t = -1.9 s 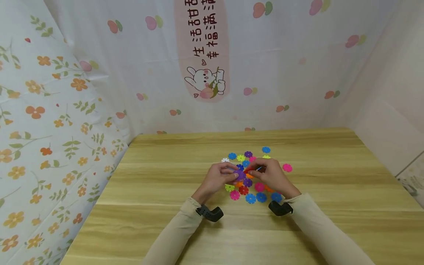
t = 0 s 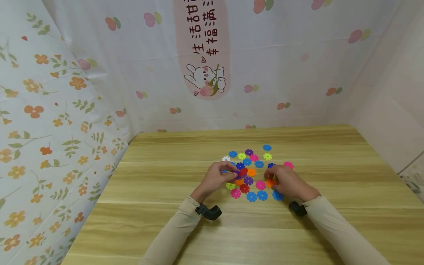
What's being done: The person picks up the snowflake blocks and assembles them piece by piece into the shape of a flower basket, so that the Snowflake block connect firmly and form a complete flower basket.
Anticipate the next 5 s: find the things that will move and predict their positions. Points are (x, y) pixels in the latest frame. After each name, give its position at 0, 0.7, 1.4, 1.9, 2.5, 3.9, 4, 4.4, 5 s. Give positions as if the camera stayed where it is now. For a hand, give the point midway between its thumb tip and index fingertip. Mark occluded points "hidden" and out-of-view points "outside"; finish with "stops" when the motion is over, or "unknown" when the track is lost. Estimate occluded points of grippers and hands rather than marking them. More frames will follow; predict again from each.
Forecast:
purple snowflake block: (239, 174) (238, 174) (242, 176) (244, 178) stops
orange snowflake block: (270, 183) (270, 181) (249, 172) (249, 172) (249, 175) (245, 171) stops
pink snowflake block: (260, 185) (260, 185) (260, 185) (260, 185) (260, 185) (261, 183) (259, 179) (252, 174) (251, 175)
right hand: (272, 184) (270, 184) (254, 176) (251, 175) (250, 178) (260, 184) (258, 181) (255, 176) (253, 178)

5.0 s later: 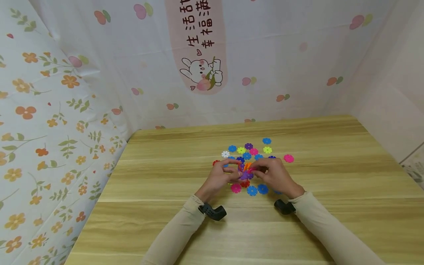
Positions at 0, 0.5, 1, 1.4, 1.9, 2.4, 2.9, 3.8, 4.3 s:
blue snowflake block: (263, 189) (263, 189) (263, 189) (263, 189) (263, 189) (263, 189) (264, 188) (259, 170) (255, 172)
left hand: (244, 169) (244, 169) (244, 169) (247, 171) (250, 177) (249, 172) (250, 171) (256, 175) (255, 173)
right hand: (253, 173) (252, 173) (254, 173) (255, 175) (253, 175) (259, 175) (264, 192) (262, 171) (257, 173)

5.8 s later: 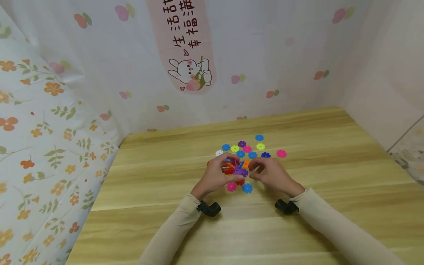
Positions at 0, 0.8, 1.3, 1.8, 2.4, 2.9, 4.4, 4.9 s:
red snowflake block: (228, 170) (228, 174) (227, 173) (229, 174) (231, 175) hidden (234, 177) (235, 177)
orange snowflake block: (231, 166) (229, 171) (228, 170) (231, 169) (233, 171) hidden (234, 174) (235, 175)
blue snowflake block: (241, 165) (238, 167) (236, 166) (239, 164) (240, 164) (229, 164) hidden hidden
blue snowflake block: (247, 188) (248, 180) (243, 171) (243, 169) (244, 168) (236, 165) hidden hidden
blue snowflake block: (272, 185) (272, 185) (272, 185) (272, 185) (272, 185) (272, 185) (249, 171) (249, 171)
right hand: (251, 174) (250, 179) (247, 170) (248, 167) (247, 168) (266, 181) (253, 172) (253, 172)

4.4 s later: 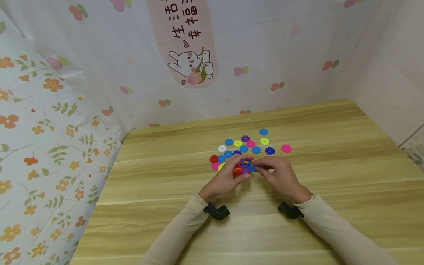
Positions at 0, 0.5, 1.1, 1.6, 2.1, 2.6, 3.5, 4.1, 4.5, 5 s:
purple snowflake block: (245, 169) (245, 169) (245, 173) (241, 169) (242, 170) (245, 168) (243, 169) (242, 171) (236, 168) (237, 169)
blue snowflake block: (252, 167) (252, 167) (252, 170) (244, 164) (244, 163) hidden hidden hidden hidden hidden
pink snowflake block: (280, 172) (280, 172) (280, 172) (280, 172) (281, 169) (258, 166) (250, 169) (248, 169) (240, 165) (243, 166)
right hand: (256, 168) (256, 168) (255, 168) (274, 165) (281, 172) (259, 167) (254, 169) (256, 170) (285, 149) (286, 153)

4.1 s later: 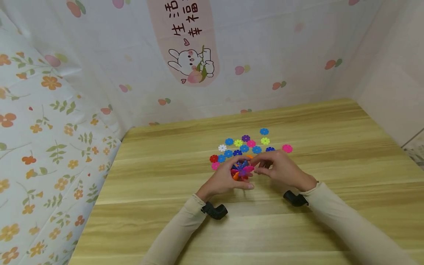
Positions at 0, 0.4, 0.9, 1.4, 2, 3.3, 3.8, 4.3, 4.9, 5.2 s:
purple snowflake block: (242, 172) (237, 169) (237, 169) (238, 166) (242, 165) (238, 164) (240, 163) (241, 160) stops
orange snowflake block: (237, 177) (233, 174) (235, 175) (236, 172) (240, 172) (237, 172) (239, 170) (239, 167) (235, 162) (234, 162)
pink snowflake block: (248, 169) (241, 166) (243, 166) (244, 163) (247, 161) (243, 159) (245, 157) (245, 155) (244, 151) (243, 152)
pink snowflake block: (288, 149) (288, 149) (287, 150) (268, 161) (249, 165) (245, 164) (246, 163) (248, 159) (245, 155) (244, 156)
left hand: (254, 173) (247, 171) (249, 170) (250, 166) (253, 165) (250, 163) (251, 162) (252, 159) (249, 155) (248, 155)
right hand: (257, 170) (286, 149) (287, 153) (271, 161) (254, 168) (248, 168) (251, 166) (252, 163) (251, 159) (250, 160)

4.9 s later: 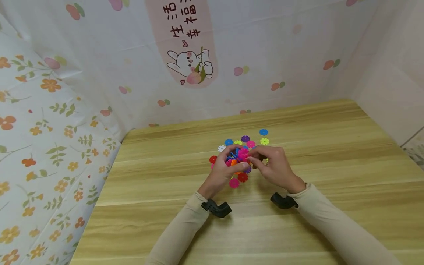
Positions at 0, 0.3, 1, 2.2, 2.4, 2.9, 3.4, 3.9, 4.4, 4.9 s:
purple snowflake block: (238, 159) (237, 160) (236, 162) (238, 161) (238, 161) (236, 159) (239, 162) (244, 166) (237, 166) (237, 167)
orange snowflake block: (234, 163) (233, 163) (234, 168) (236, 167) (235, 167) (234, 165) (241, 170) (252, 172) (241, 169) (241, 170)
left hand: (248, 156) (247, 155) (247, 160) (250, 159) (249, 159) (247, 157) (239, 153) (250, 160) (241, 155) (242, 156)
right hand: (250, 160) (249, 161) (247, 163) (246, 164) (245, 164) (249, 162) (251, 161) (256, 157) (271, 158) (272, 162)

